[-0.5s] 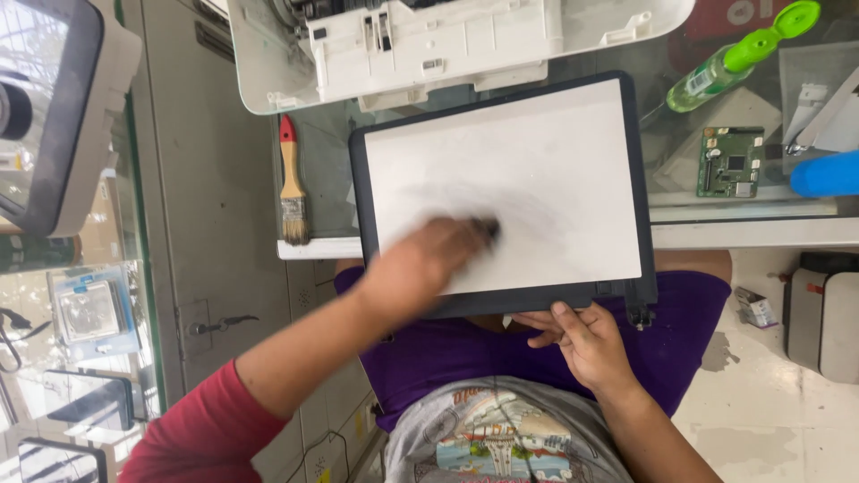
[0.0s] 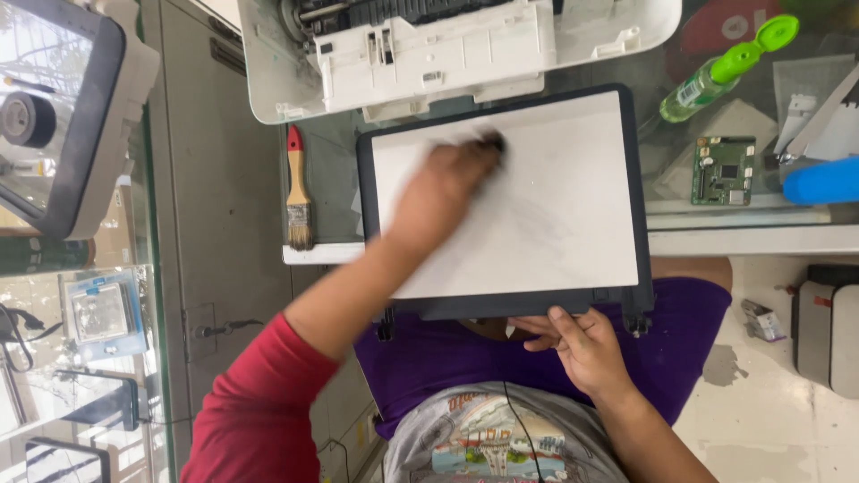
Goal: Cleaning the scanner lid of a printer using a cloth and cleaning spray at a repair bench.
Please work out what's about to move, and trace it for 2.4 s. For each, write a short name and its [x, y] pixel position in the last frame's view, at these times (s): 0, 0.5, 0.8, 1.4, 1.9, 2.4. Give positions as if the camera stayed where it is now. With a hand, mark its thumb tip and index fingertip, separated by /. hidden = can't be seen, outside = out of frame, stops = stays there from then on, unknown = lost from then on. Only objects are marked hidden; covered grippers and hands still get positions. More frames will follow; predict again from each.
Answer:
dark patterned cloth: [489, 148] [548, 269] [546, 226] [465, 147] [528, 249] [476, 322]
left hand: [486, 193]/[507, 182] [538, 281]/[564, 270] [526, 244]/[555, 229] [465, 194]/[488, 166] [505, 274]/[534, 253] [462, 312]/[469, 305]
right hand: [554, 314]/[532, 310] [552, 314]/[539, 348] [551, 315]/[538, 345] [555, 314]/[559, 356] [555, 316]/[537, 322] [548, 354]/[531, 356]

